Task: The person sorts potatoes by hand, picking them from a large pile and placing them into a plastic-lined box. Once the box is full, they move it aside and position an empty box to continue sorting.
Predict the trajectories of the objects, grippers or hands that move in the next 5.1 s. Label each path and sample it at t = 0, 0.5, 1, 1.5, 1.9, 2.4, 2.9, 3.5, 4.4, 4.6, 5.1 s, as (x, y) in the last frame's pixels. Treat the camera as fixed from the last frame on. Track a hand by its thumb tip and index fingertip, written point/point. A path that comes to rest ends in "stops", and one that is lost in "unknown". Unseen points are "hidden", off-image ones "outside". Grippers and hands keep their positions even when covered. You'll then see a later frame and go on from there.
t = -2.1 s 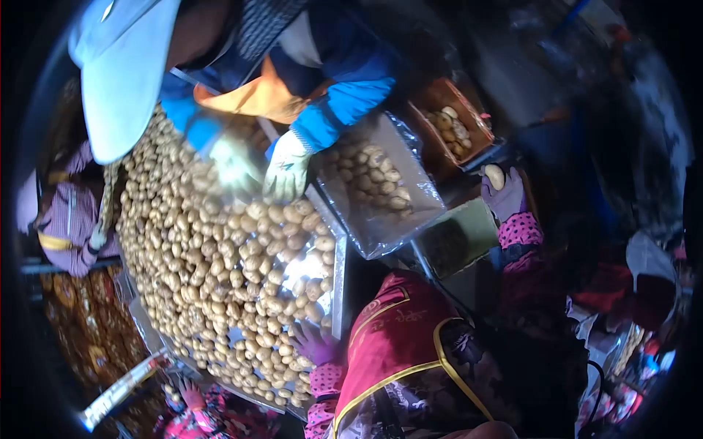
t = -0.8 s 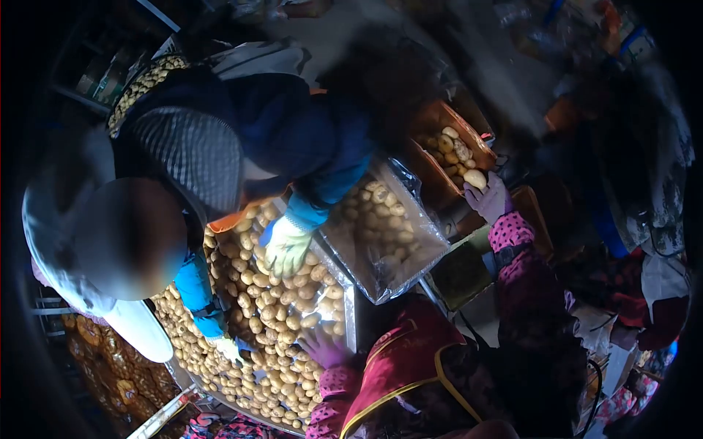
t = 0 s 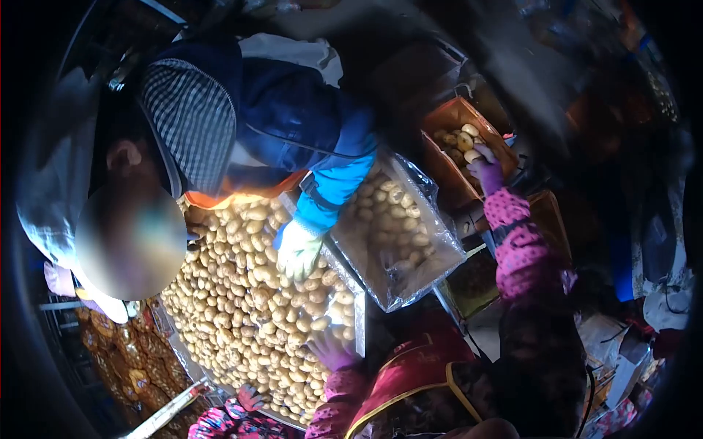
pale oval potato: (473, 157) (412, 238) (409, 261) hidden hidden hidden hidden hidden hidden hidden hidden
left hand: (346, 340)/(328, 330) (345, 341)/(326, 332) (341, 357)/(324, 347) (345, 369)/(324, 360) (349, 380)/(335, 372) (354, 408)/(340, 406) (359, 419)/(340, 421) (353, 427)/(336, 432) (341, 414)/(328, 412) (344, 418)/(330, 419) (330, 400)/(315, 395)
right hand: (473, 156)/(468, 147) (421, 224)/(400, 224) (416, 240)/(402, 248) (454, 220)/(458, 201) (343, 343)/(324, 335) (305, 380)/(286, 371) (345, 379)/(327, 374) (307, 381)/(291, 378) (327, 395)/(311, 393) (325, 401)/(308, 398) (318, 395)/(309, 394)

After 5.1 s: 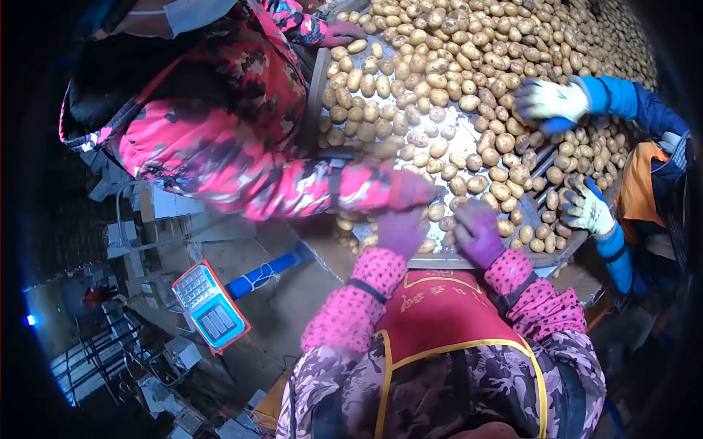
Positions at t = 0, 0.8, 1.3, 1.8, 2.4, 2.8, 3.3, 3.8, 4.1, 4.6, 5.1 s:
left hand: (427, 228)/(426, 203) (373, 256)/(359, 233) (383, 175)/(371, 156) (370, 241)/(364, 221) (383, 246)/(375, 224) (384, 252)/(372, 231) (402, 222)/(395, 194) (358, 224)/(338, 201) (362, 199)/(353, 172) (382, 210)/(371, 181) (372, 260)/(353, 237)
right hand: (459, 227)/(458, 213) (485, 226)/(485, 212) (499, 252)/(502, 236) (469, 253)/(470, 235) (423, 214)/(418, 197) (414, 239)/(401, 215) (432, 245)/(432, 221) (415, 260)/(405, 243) (467, 240)/(466, 226) (446, 231)/(446, 211) (420, 162)/(423, 139)

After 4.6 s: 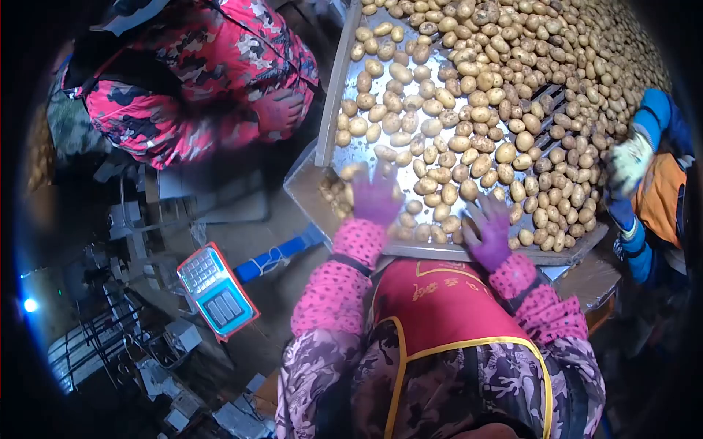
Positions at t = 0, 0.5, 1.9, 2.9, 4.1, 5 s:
left hand: (403, 199)/(393, 169) (389, 250)/(372, 225) (423, 229)/(415, 203) (432, 227)/(436, 209) (382, 243)/(367, 218) (389, 249)/(377, 230)
right hand: (469, 226)/(471, 205) (447, 152)/(451, 130) (491, 160)/(503, 139) (511, 206)/(514, 186) (438, 227)/(433, 203) (421, 183)/(423, 176)

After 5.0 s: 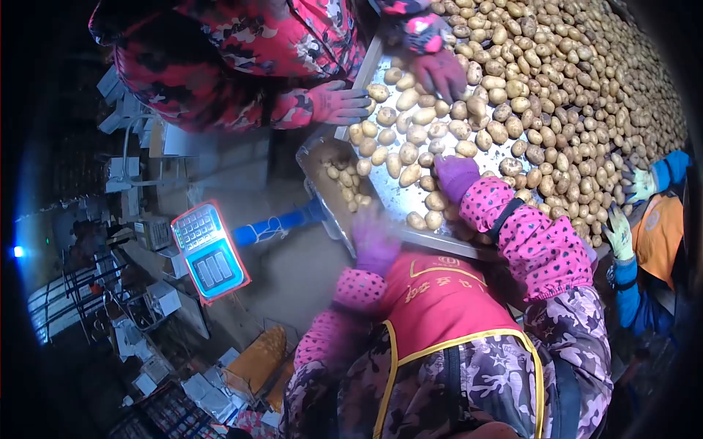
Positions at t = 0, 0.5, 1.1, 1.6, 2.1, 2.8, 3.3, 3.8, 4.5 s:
small round potato: hidden (518, 206) (615, 334) hidden hidden hidden hidden hidden hidden
handful of long potatoes: hidden hidden hidden hidden hidden hidden hidden (472, 130) (466, 225)
left hand: (396, 232)/(388, 210) (466, 222)/(474, 205) (439, 218)/(442, 191) (453, 218)/(458, 191) (415, 225)/(407, 197) (452, 197)/(446, 167) (485, 108)/(471, 88) (476, 139)/(465, 121) (473, 209)/(482, 198)
right hand: (438, 172)/(440, 166) (509, 215)/(517, 191) (602, 322)/(599, 319) (519, 246)/(531, 229) (442, 199)/(443, 174) (503, 221)/(505, 198) (531, 188)/(531, 176) (495, 102)/(489, 87) (496, 211)/(495, 191)

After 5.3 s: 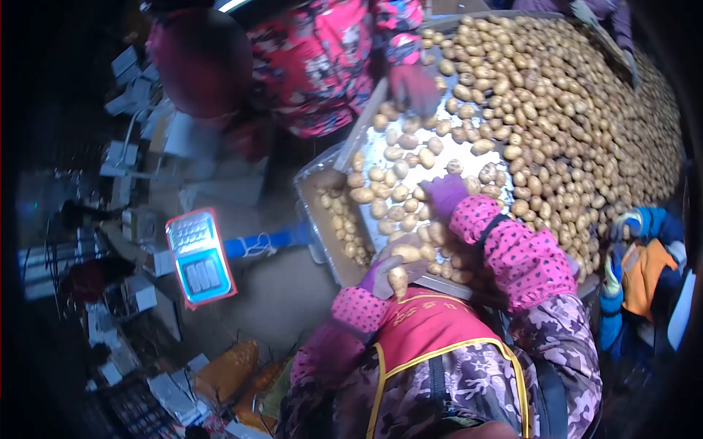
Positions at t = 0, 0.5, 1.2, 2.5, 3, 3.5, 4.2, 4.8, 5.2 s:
handful of long potatoes: (402, 267) (415, 237) (422, 251) (411, 250) (429, 235) (441, 244) (451, 252) (437, 250) (456, 268)
left hand: (401, 258)/(412, 239) (400, 223)/(420, 216) (412, 234)/(433, 227) (399, 220)/(423, 211) (415, 206)/(443, 212) (437, 215)/(456, 216) (444, 218)/(472, 234) (430, 220)/(455, 234) (456, 246)/(464, 256)
right hand: (430, 199)/(425, 188) (446, 253)/(445, 235) (468, 157)/(468, 146) (479, 153)/(484, 133) (457, 232)/(454, 212) (464, 239)/(481, 216) (473, 243)/(484, 225) (494, 272)/(505, 259) (490, 235)/(499, 226)

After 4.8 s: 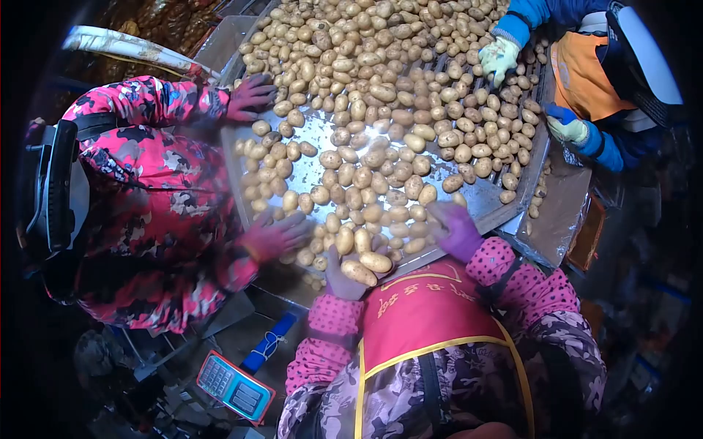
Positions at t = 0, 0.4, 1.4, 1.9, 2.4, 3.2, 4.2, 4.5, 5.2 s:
handful of long potatoes: (359, 257) (372, 267) (381, 270) (393, 251) (512, 247) (569, 248) (563, 232) (565, 235) (551, 244)
round yellow potato: hidden hidden hidden (427, 167) (545, 299) (603, 242) (563, 241) hidden hidden
left hand: (329, 243)/(366, 229) (354, 251)/(370, 252) (351, 253)/(392, 243) (360, 235)/(398, 222) (517, 221)/(525, 234) (574, 228)/(574, 233) (567, 211)/(566, 215) (569, 221)/(569, 233) (552, 215)/(555, 234)
right hand: (430, 226)/(429, 206) (402, 197)/(403, 182) (378, 158)/(378, 150) (414, 181)/(416, 161) (558, 264)/(543, 261) (612, 241)/(609, 232) (577, 238)/(563, 227) (574, 242)/(559, 235) (562, 257)/(554, 248)

